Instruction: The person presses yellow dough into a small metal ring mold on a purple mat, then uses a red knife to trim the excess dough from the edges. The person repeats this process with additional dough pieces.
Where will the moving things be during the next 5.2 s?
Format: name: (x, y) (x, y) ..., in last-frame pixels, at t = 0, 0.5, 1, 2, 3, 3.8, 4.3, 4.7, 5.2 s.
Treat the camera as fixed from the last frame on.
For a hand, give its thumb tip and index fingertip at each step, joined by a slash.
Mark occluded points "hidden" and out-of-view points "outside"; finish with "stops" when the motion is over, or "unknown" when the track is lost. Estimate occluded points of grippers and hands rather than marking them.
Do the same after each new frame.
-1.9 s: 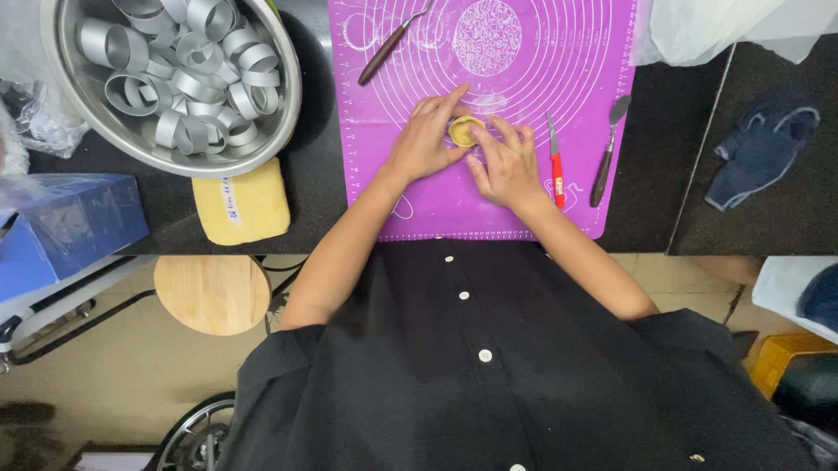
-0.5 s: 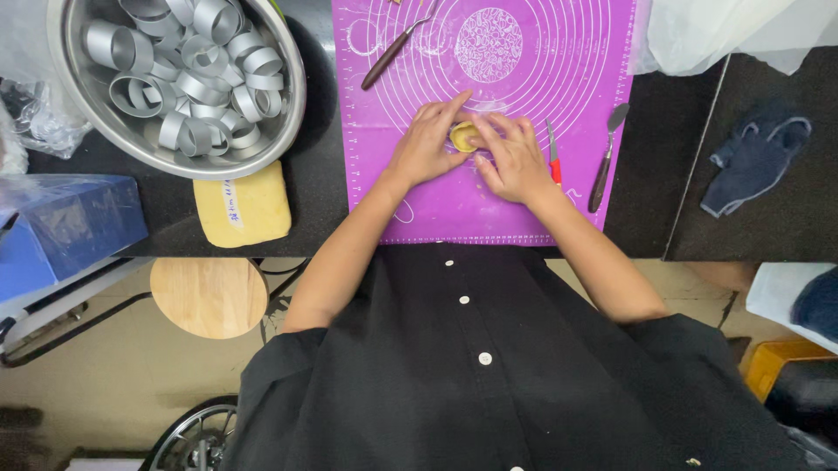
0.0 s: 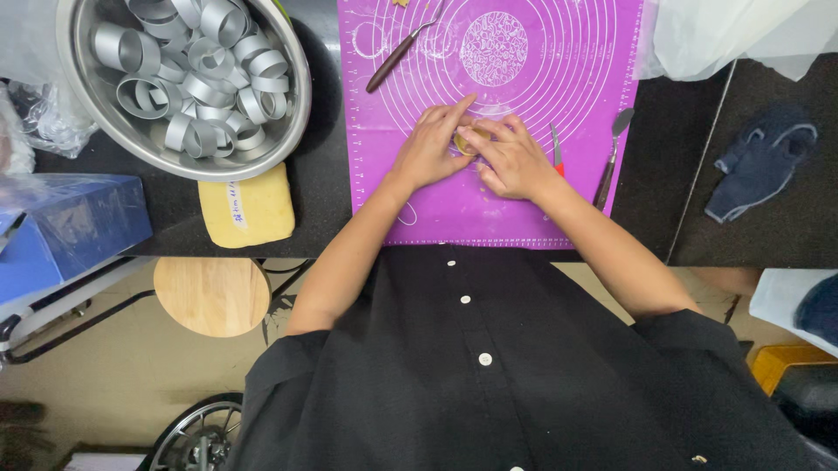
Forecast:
left hand: (471, 156)/(474, 93) (470, 157)/(473, 92) (470, 157)/(473, 93) (470, 157)/(471, 93) (469, 155)/(470, 86) (489, 152)/(469, 124) (485, 146)/(471, 130) (484, 147)/(472, 134) (477, 150)/(471, 137)
right hand: (483, 169)/(464, 128) (477, 167)/(465, 127) (479, 165)/(465, 125) (481, 165)/(472, 129) (490, 160)/(482, 127) (489, 138)/(463, 121) (491, 135)/(460, 116) (490, 137)/(461, 118) (490, 142)/(467, 119)

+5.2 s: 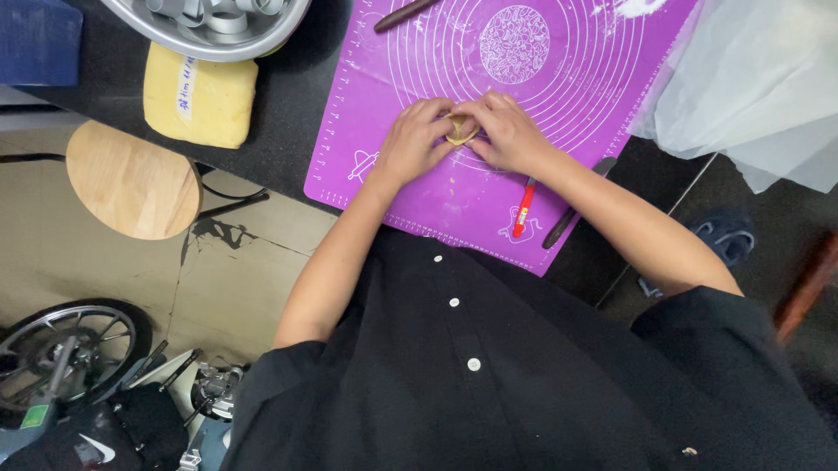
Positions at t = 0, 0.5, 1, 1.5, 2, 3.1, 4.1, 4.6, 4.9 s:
red-handled knife: (528, 196) (528, 196) (528, 196) (528, 196) (528, 196) (528, 196) (528, 196) (513, 194) (488, 184)
left hand: (455, 146)/(454, 130) (451, 150)/(452, 127) (448, 146)/(449, 132) (449, 144)/(451, 130) (452, 128)/(450, 107) (453, 117)/(450, 109) (433, 151)/(442, 100) (454, 150)/(450, 113) (451, 150)/(450, 114)
right hand: (470, 144)/(457, 110) (467, 146)/(462, 113) (464, 146)/(467, 113) (459, 145)/(464, 114) (465, 134)/(497, 99) (461, 125)/(473, 91) (538, 167)/(562, 159) (506, 204)/(519, 204) (483, 195)/(495, 184)

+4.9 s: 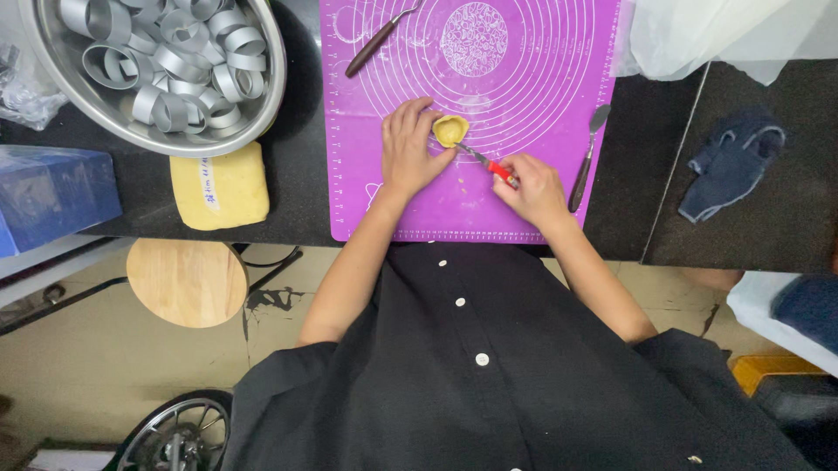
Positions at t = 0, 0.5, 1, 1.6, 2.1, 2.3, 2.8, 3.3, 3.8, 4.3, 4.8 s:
red-handled knife: (498, 169) (499, 156) (506, 154) (501, 142) (524, 140) (523, 140) (485, 165) (485, 199) (476, 203) (500, 164) (518, 130)
left hand: (452, 151)/(440, 119) (455, 147)/(441, 117) (453, 147)/(440, 117) (454, 146)/(441, 117) (459, 157)/(441, 117) (455, 154)/(439, 117) (444, 150)/(437, 118) (431, 161)/(430, 115) (436, 159)/(432, 149) (436, 168)/(434, 119) (465, 152)/(429, 122)
right hand: (496, 180)/(505, 167) (497, 168)/(506, 154) (505, 161)/(504, 147) (500, 153)/(497, 137) (521, 148)/(519, 133) (517, 149)/(519, 136) (485, 172)/(489, 161) (483, 202)/(489, 193) (480, 210)/(478, 203) (493, 172)/(500, 156) (521, 138)/(513, 118)

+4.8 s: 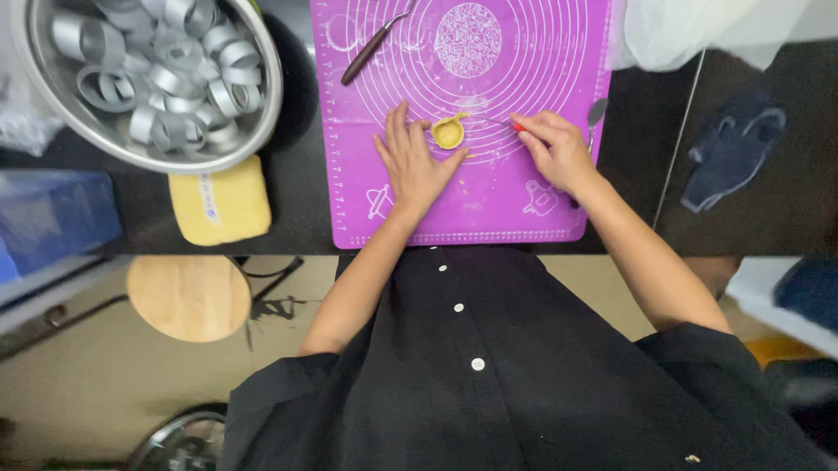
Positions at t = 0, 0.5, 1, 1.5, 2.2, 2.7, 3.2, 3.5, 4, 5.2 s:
red-handled knife: (519, 128) (495, 101) (485, 88) (491, 54) (483, 157) (474, 145) (488, 164) (471, 190) (459, 192) (497, 191)
thin strip of yellow dough: (460, 116) (460, 116) (455, 112) (434, 88) stops
left hand: (465, 153)/(428, 125) (472, 133)/(428, 131) (466, 129)/(429, 129) (469, 129)/(428, 129) (445, 161)/(427, 116) (442, 164)/(425, 115) (430, 172)/(414, 107) (452, 189)/(430, 136) (427, 156)/(422, 132) (399, 122)/(397, 123)
right hand: (521, 136)/(512, 116) (501, 109)/(494, 97) (492, 93)/(481, 83) (498, 54)/(494, 50) (486, 161)/(484, 155) (477, 152)/(477, 144) (491, 172)/(491, 163) (475, 198)/(471, 193) (457, 201)/(461, 190) (494, 196)/(495, 188)

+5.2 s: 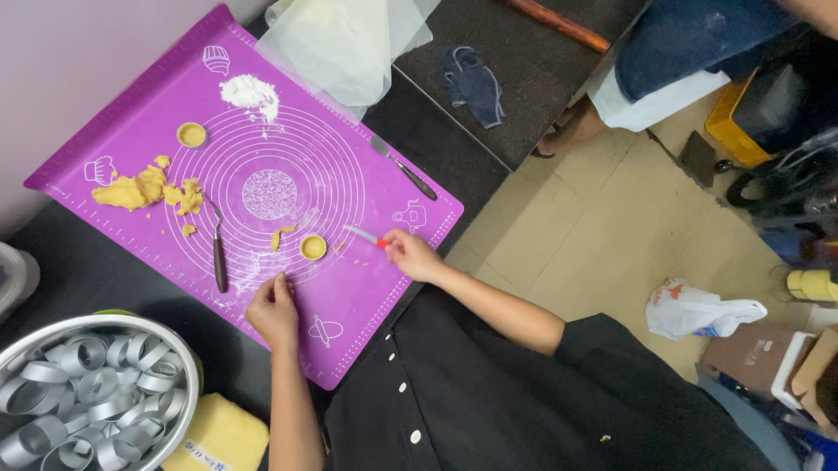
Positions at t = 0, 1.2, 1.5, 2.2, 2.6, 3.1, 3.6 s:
red-handled knife: (384, 242) (367, 217) stops
left hand: (281, 272)/(283, 274) (318, 262)/(311, 258) (317, 262)/(309, 257) (307, 272)/(276, 250) stops
right hand: (383, 247)/(381, 242) (333, 257)/(310, 239) (333, 257)/(309, 242) (322, 261)/(304, 229) (323, 259)/(307, 229) (321, 258)/(309, 229) (325, 257)/(315, 228)

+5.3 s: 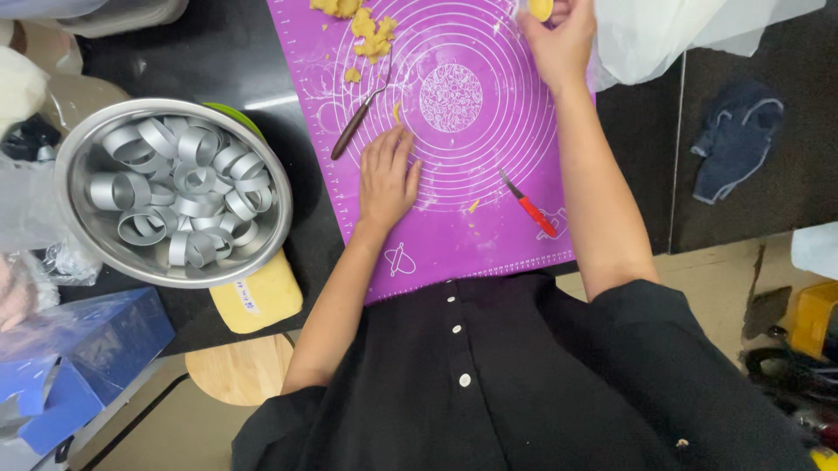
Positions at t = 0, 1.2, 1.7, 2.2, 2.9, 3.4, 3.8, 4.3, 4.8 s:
small metal ring mold lined with yellow dough: (540, 8) (506, 148) (525, 136) (540, 149) (505, 144) (476, 136) (453, 164) (450, 173) (459, 155)
left hand: (420, 159)/(412, 129) (446, 172)/(450, 162) (488, 95)/(486, 74) (532, 28)/(533, 17) (447, 174)/(461, 151) (412, 193)/(401, 158) (410, 200)/(404, 171) (403, 199)/(395, 201) (402, 193)/(405, 180)
right hand: outside (497, 161)/(523, 121) (511, 150)/(547, 112) (527, 162)/(564, 127) (491, 156)/(520, 119) (464, 152)/(483, 115) (450, 173)/(462, 137) (449, 183)/(460, 148) (455, 170)/(474, 128)

